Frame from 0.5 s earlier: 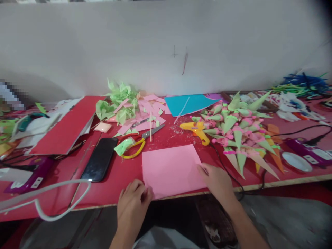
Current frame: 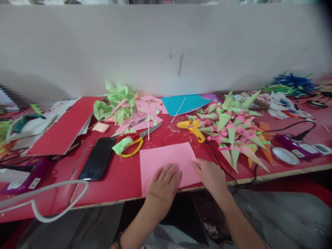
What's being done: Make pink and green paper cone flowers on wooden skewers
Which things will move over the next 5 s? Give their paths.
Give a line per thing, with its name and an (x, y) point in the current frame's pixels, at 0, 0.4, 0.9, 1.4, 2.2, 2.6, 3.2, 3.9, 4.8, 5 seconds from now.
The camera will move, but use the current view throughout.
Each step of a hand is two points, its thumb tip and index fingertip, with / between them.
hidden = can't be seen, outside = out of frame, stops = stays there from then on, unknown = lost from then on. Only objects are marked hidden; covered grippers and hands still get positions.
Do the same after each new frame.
left hand: (174, 183)/(181, 172) (178, 184)/(182, 171) (169, 182)/(174, 169) (160, 180)/(157, 165) (159, 181)/(152, 164) (157, 181)/(151, 163) (153, 182)/(141, 164) (146, 179)/(145, 169) (142, 178)/(147, 166) (142, 178)/(147, 166)

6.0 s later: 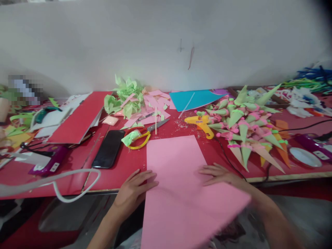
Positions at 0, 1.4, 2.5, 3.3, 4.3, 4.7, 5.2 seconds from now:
pink paper sheet: (182, 188) (179, 160) stops
left hand: (146, 188)/(158, 184) (154, 167)/(150, 178) (152, 163)/(147, 172) (152, 164)/(149, 174) (152, 163)/(149, 173) (152, 162)/(150, 172) (153, 166)/(148, 176)
right hand: (210, 184)/(202, 186) (203, 161)/(209, 169) (204, 159)/(207, 166) (204, 159)/(207, 166) stops

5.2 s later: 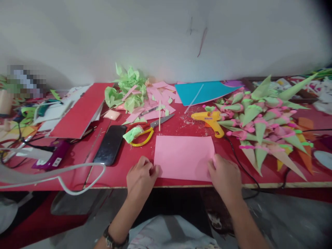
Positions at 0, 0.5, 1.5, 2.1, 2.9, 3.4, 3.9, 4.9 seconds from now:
left hand: (156, 165)/(150, 175) (155, 166)/(150, 176) (173, 173)/(172, 156) (178, 175)/(176, 157) (163, 173)/(166, 157) (155, 173)/(164, 160) (175, 170)/(179, 158) (179, 175)/(183, 154)
right hand: (212, 160)/(213, 164) (212, 160)/(212, 164) (211, 160)/(212, 163) (212, 160)/(212, 163) (212, 160)/(212, 163) (211, 159)/(212, 163) (216, 156)/(217, 152) (218, 157)/(211, 148)

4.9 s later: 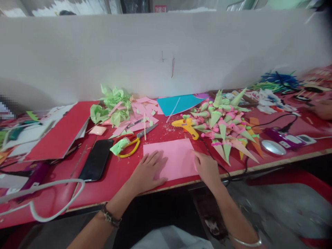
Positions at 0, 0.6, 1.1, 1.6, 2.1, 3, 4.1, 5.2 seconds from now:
pink paper sheet: (170, 159) (168, 156) (170, 160) (171, 161) (171, 160) (161, 185) (162, 198) (160, 194)
left hand: (166, 178)/(168, 158) (184, 173)/(188, 160) (166, 177)/(170, 161) (161, 179)/(165, 162) (145, 178)/(155, 166) (152, 188)/(153, 187) (150, 173)/(150, 175) (148, 183)/(147, 184)
right hand: (197, 156)/(191, 150) (196, 156)/(190, 149) (197, 157)/(190, 147) (180, 189)/(173, 179) (210, 183)/(203, 175) (167, 177)/(168, 182) (156, 177)/(166, 181) (173, 170)/(175, 178)

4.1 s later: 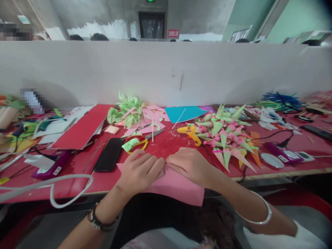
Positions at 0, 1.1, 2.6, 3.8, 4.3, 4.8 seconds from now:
pink paper sheet: (169, 181) (167, 179) (173, 178) (150, 172) (165, 171) (162, 162)
left hand: (161, 162)/(161, 164) (159, 168)/(157, 171) (158, 158)/(155, 165) (127, 152)/(129, 157) (156, 155)/(156, 156) (153, 148)/(157, 146)
right hand: (166, 164)/(173, 170) (178, 162)/(180, 169) (173, 162)/(182, 170) (194, 159)/(195, 165) (177, 156)/(179, 163) (172, 146)/(177, 141)

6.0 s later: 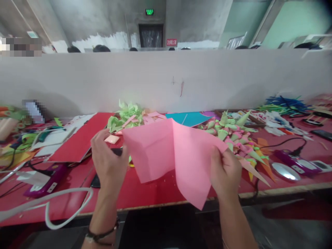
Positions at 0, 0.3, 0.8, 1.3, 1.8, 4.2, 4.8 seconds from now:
pink paper sheet: (175, 154) (174, 160) (170, 174) (174, 163) (176, 161) (148, 192) (148, 193)
pink paper half sheet: hidden hidden hidden hidden hidden (233, 123) (229, 132)
left hand: (127, 143)/(116, 129) (163, 131)/(162, 127) (153, 134)/(139, 147) (133, 155)/(135, 136) (155, 173)/(157, 177) (131, 182)/(129, 188) (129, 183)/(128, 186)
right hand: (211, 149)/(204, 148) (210, 154)/(202, 152) (210, 151)/(206, 161) (217, 151)/(216, 164) (209, 158)/(204, 158) (248, 131)/(252, 128) (247, 139)/(267, 141)

